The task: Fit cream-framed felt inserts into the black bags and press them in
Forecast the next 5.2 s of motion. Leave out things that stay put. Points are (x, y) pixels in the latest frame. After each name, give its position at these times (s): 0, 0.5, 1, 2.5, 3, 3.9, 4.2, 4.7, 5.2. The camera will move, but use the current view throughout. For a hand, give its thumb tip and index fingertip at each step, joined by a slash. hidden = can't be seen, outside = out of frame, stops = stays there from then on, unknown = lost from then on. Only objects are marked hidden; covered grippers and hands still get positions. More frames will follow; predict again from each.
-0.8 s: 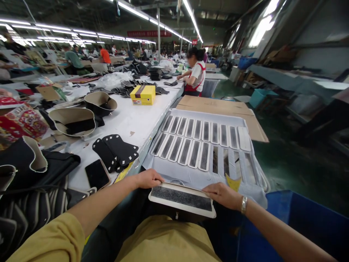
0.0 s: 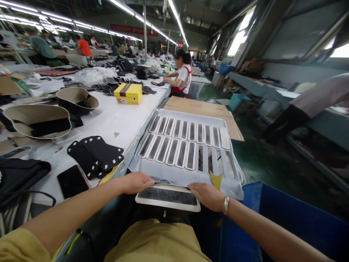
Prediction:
black bag: (165, 214) (166, 211) (167, 211) (161, 208) (166, 210) (174, 217) (174, 217) (170, 217) (172, 219)
left hand: (154, 183)/(155, 185) (168, 183)/(167, 185) (167, 184)/(168, 184) (148, 181)/(151, 183) (149, 183)/(152, 182) (181, 209)/(181, 211) (182, 210)/(182, 210) (183, 206)/(182, 211) (181, 203)/(180, 205)
right hand: (191, 190)/(186, 188) (186, 185)/(180, 188) (181, 185)/(176, 188) (149, 182)/(156, 188) (177, 185)/(173, 190) (197, 211)/(195, 213) (197, 211)/(195, 213) (196, 208)/(194, 211) (196, 206)/(198, 204)

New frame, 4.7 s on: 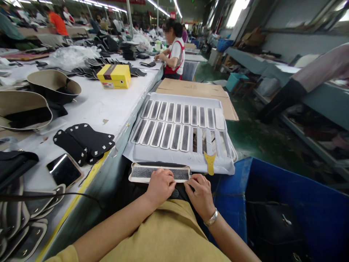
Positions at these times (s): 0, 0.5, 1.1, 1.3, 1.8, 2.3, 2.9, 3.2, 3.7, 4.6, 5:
black bag: (162, 192) (165, 194) (162, 197) (161, 197) (158, 194) (153, 192) (147, 191) (145, 190) (143, 190) (152, 191) (155, 191)
left hand: (175, 182)/(174, 186) (173, 179)/(172, 181) (162, 184)/(165, 177) (160, 184)/(157, 184) (157, 179)/(157, 179) (145, 178)/(145, 181) (135, 179)/(134, 178) (131, 176)/(132, 178) (125, 179)/(126, 179) (129, 183)/(129, 165) (142, 187)/(149, 163)
right hand: (187, 183)/(186, 186) (188, 181)/(189, 179) (181, 200)/(172, 185) (178, 199)/(171, 183) (171, 196)/(164, 181) (166, 194)/(160, 180) (155, 192)/(149, 177) (148, 191)/(144, 176) (143, 191)/(138, 177) (162, 194)/(157, 181) (164, 186)/(161, 170)

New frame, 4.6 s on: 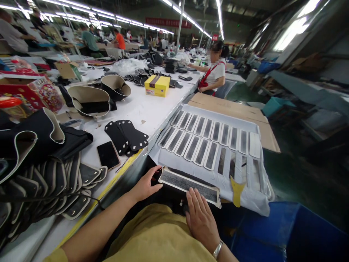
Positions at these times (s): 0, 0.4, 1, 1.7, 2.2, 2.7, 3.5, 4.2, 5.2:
black bag: (180, 202) (182, 203) (183, 202) (188, 197) (188, 195) (186, 197) (190, 198) (186, 197) (187, 189)
yellow plastic scraper: (237, 191) (237, 191) (237, 191) (239, 190) (236, 189) (238, 190) (223, 202) (224, 203) (222, 211)
left hand: (160, 185)/(163, 168) (169, 194)/(179, 171) (172, 191)/(178, 174) (211, 211)/(208, 184) (208, 206)/(209, 182) (214, 212)/(225, 198) (210, 210)/(216, 193) (178, 146)/(176, 154) (218, 176)/(221, 196)
right hand: (188, 209)/(185, 193) (191, 201)/(191, 183) (184, 194)/(186, 177) (244, 196)/(242, 197) (237, 186)/(239, 188) (244, 194)/(242, 194) (238, 196)/(240, 205) (228, 185)/(230, 197) (227, 188)/(226, 197)

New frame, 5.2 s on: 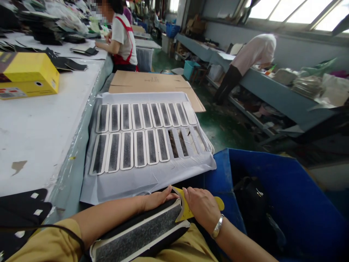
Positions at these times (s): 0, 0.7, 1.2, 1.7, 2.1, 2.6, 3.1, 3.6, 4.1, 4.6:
cream-framed felt insert: (139, 233) (143, 233) (143, 234) (142, 237) (143, 233) (143, 236) (146, 234) (138, 239) (135, 242) (142, 236)
black bag: (143, 239) (145, 240) (145, 242) (145, 246) (148, 251) (146, 256) (143, 257) outside outside (140, 256)
yellow plastic scraper: (190, 205) (188, 198) (186, 198) (188, 206) (192, 199) (190, 195) (143, 216) (111, 225) (101, 228) (108, 226)
left hand: (172, 185)/(183, 202) (174, 185)/(185, 201) (172, 189)/(174, 203) (176, 197)/(177, 205) (177, 199)/(177, 201) (170, 204)/(170, 206) (69, 248)/(102, 225) (55, 260)/(101, 229) outside/(100, 231) (79, 257)/(97, 234)
right hand: (184, 190)/(188, 198) (177, 188)/(183, 192) (175, 189)/(182, 192) (177, 193)/(183, 200) (187, 184)/(195, 195) (191, 177)/(180, 190) (129, 207)/(143, 207) (80, 230)/(109, 217) (64, 246)/(95, 224) (75, 250)/(101, 228)

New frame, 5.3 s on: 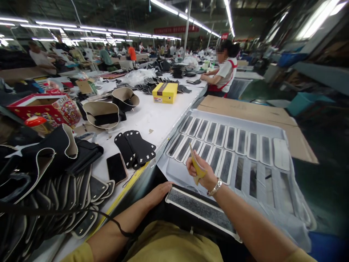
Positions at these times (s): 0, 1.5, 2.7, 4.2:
cream-framed felt insert: (201, 210) (201, 214) (206, 214) (180, 181)
black bag: (193, 224) (199, 242) (200, 237) (174, 218)
yellow plastic scraper: (197, 168) (277, 237) (221, 198) (203, 232)
left hand: (173, 185)/(178, 185) (197, 242)/(206, 201) (185, 221)/(193, 192) (189, 194)/(175, 169)
right hand: (195, 151)/(188, 169) (262, 226)/(260, 220) (217, 201)/(220, 198) (192, 229)/(191, 224)

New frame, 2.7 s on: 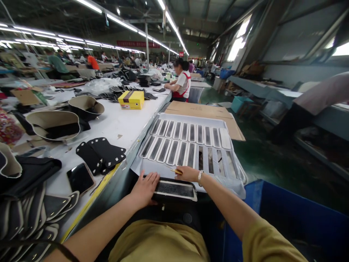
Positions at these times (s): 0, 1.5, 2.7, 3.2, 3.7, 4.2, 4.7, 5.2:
cream-framed felt insert: (172, 189) (148, 169) (169, 190) (166, 196) (166, 195) (168, 193) (170, 193) hidden
black bag: (168, 208) (146, 201) (169, 204) (167, 203) (167, 200) (169, 197) (170, 196) hidden
yellow plastic scraper: (179, 172) (168, 201) (211, 190) (206, 188) (204, 185) stops
left hand: (156, 201)/(160, 176) (156, 178)/(144, 161) (195, 179)/(196, 183) (193, 172)/(200, 188) (190, 167)/(198, 188) (191, 173)/(200, 186) (192, 173)/(194, 185) unknown
right hand: (177, 175)/(179, 172) (159, 202)/(159, 199) (212, 183)/(210, 194) (205, 178)/(208, 187) (201, 176)/(202, 180) (199, 175)/(202, 181) stops

